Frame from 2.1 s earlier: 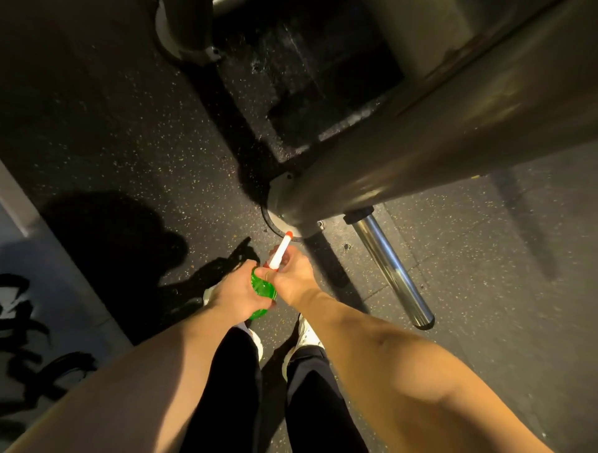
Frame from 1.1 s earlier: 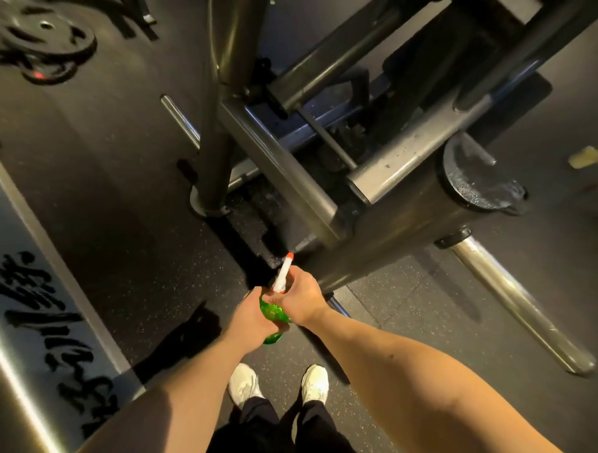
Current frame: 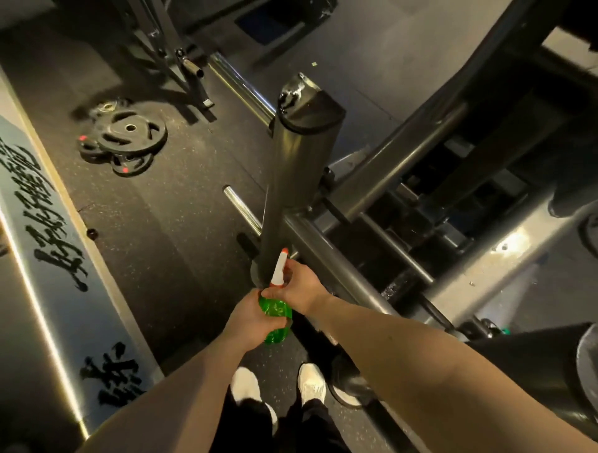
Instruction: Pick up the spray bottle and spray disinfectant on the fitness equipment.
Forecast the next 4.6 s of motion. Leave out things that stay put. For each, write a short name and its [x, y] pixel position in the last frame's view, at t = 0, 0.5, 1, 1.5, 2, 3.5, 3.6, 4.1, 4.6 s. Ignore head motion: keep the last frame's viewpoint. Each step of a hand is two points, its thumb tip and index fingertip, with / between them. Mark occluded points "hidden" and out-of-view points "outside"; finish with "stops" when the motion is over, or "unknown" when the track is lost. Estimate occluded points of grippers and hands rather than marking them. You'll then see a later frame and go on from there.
green spray bottle: [275, 302] [244, 236] [237, 260] [244, 282] [240, 303] [204, 266] [211, 265] [296, 243] [369, 190]
left hand: [288, 325]/[276, 299] [259, 261]/[252, 227] [244, 279]/[242, 256] [249, 296]/[246, 280] [244, 315]/[240, 300] [208, 283]/[208, 263] [215, 284]/[216, 261] [299, 264]/[301, 242] [379, 207]/[370, 188]
right hand: [260, 295]/[276, 272] [229, 226]/[253, 208] [225, 252]/[246, 240] [237, 278]/[252, 268] [234, 298]/[244, 290] [190, 256]/[213, 246] [193, 252]/[223, 243] [293, 223]/[304, 225] [365, 166]/[376, 167]

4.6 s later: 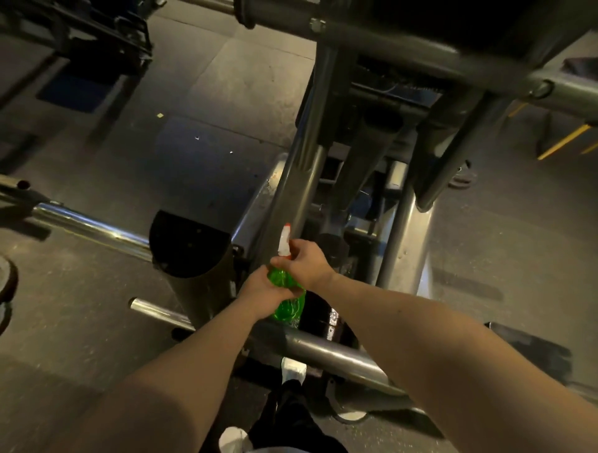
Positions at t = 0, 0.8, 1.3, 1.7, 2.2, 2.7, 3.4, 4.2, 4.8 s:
green spray bottle: [285, 279] [340, 162] [413, 152] [401, 70] outside [327, 112] [288, 163] outside outside
left hand: [302, 293]/[284, 271] [357, 183]/[335, 154] [428, 179]/[413, 145] [437, 93]/[402, 60] outside [350, 135]/[330, 106] [305, 185]/[289, 158] outside outside
right hand: [271, 262]/[280, 254] [331, 139]/[341, 121] [408, 124]/[421, 107] [394, 27]/[410, 5] outside [307, 84]/[316, 72] [267, 144]/[279, 128] outside outside

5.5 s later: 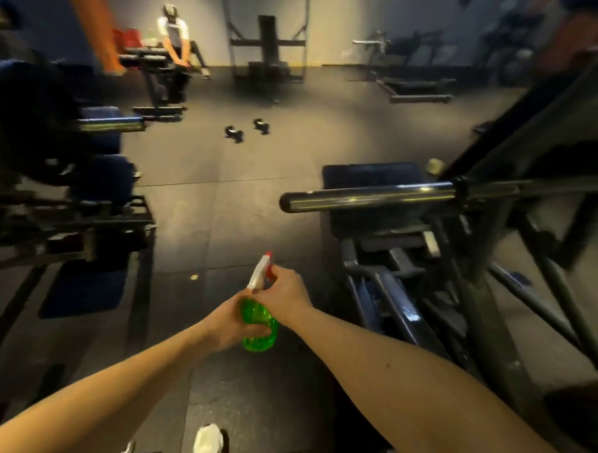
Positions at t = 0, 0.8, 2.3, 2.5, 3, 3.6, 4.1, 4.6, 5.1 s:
green spray bottle: [258, 308] [356, 268] [406, 290] [401, 276] [384, 345] [372, 342] [362, 316] [349, 294] [334, 290]
left hand: [266, 337]/[263, 303] [356, 295]/[369, 263] [406, 304]/[413, 288] [401, 291]/[407, 273] [377, 357]/[390, 348] [366, 356]/[376, 343] [360, 327]/[365, 314] [349, 303]/[353, 293] [334, 297]/[335, 287]
right hand: [246, 292]/[260, 271] [351, 244]/[367, 244] [402, 274]/[419, 272] [397, 264]/[411, 261] [389, 332]/[407, 339] [373, 327]/[385, 331] [361, 302]/[372, 303] [349, 282]/[357, 281] [333, 279]/[337, 279]

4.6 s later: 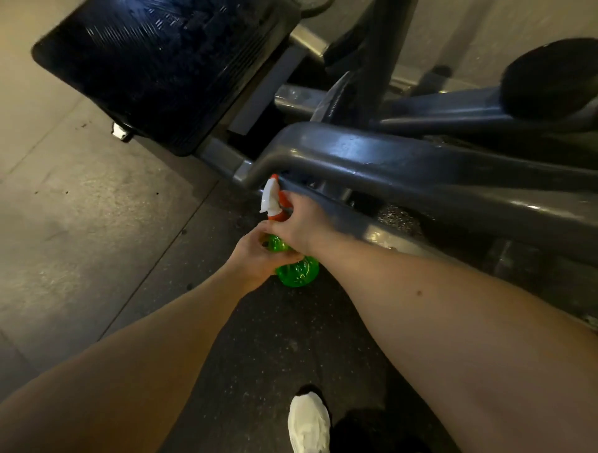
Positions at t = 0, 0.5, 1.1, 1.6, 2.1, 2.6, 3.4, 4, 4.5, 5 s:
green spray bottle: [284, 240] [254, 246] [308, 280] [373, 327] [442, 389] [465, 438] outside outside hidden hidden
left hand: [300, 258]/[287, 230] [266, 258]/[252, 236] [317, 296]/[309, 273] [381, 351]/[377, 319] [445, 418]/[447, 378] outside/[478, 423] outside outside unknown
right hand: [261, 222]/[273, 201] [234, 231]/[242, 223] [295, 264]/[305, 255] [368, 309]/[379, 301] [449, 364]/[463, 363] [474, 422]/[503, 418] outside outside unknown

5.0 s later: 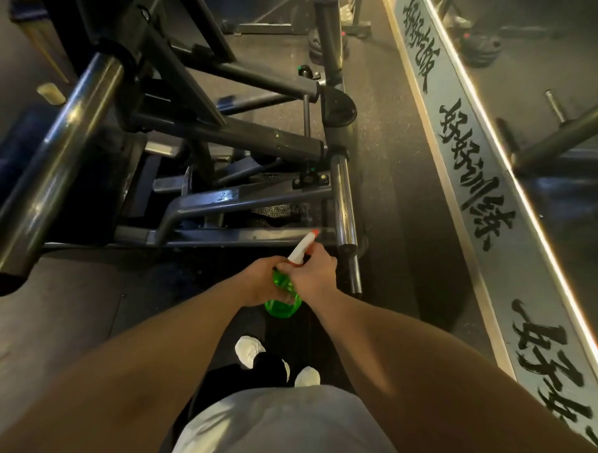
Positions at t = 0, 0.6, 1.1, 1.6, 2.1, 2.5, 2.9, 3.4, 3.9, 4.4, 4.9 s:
green spray bottle: [286, 278] [259, 214] [190, 86] [147, 18] [156, 17] [154, 31] [148, 37] outside outside outside outside
left hand: [291, 301]/[293, 268] [272, 233]/[263, 203] [209, 104]/[185, 85] [174, 26]/[145, 23] [179, 27]/[148, 19] [178, 44]/[143, 26] [172, 50]/[138, 29] outside outside outside outside
right hand: [280, 265]/[304, 246] [241, 200]/[256, 175] [161, 58]/[172, 48] outside outside outside/[124, 4] [98, 5]/[121, 9] outside outside outside outside

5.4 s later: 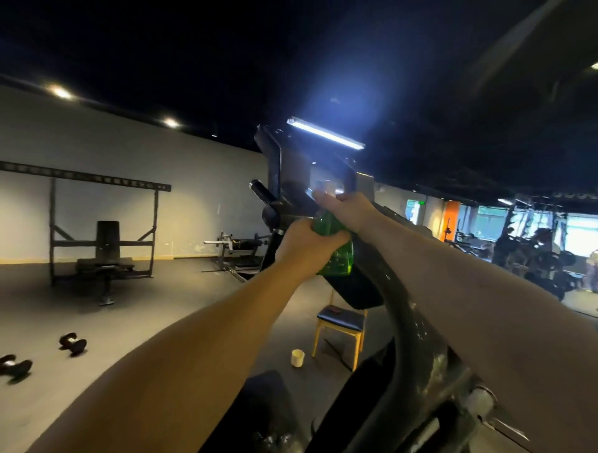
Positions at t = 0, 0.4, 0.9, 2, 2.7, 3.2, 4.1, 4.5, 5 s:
green spray bottle: [333, 233] [325, 209] [253, 292] outside [199, 436] [242, 435] outside [204, 397] [196, 312]
left hand: [347, 233]/[330, 227] [339, 206]/[321, 204] [269, 304]/[258, 285] outside outside/[212, 439] outside/[258, 440] outside [184, 415]/[212, 393] [183, 327]/[204, 310]
right hand: [313, 192]/[318, 213] [307, 167]/[311, 187] [231, 263]/[246, 256] outside [203, 400]/[226, 403] [251, 402]/[268, 408] outside [211, 379]/[232, 383] [200, 292]/[217, 290]

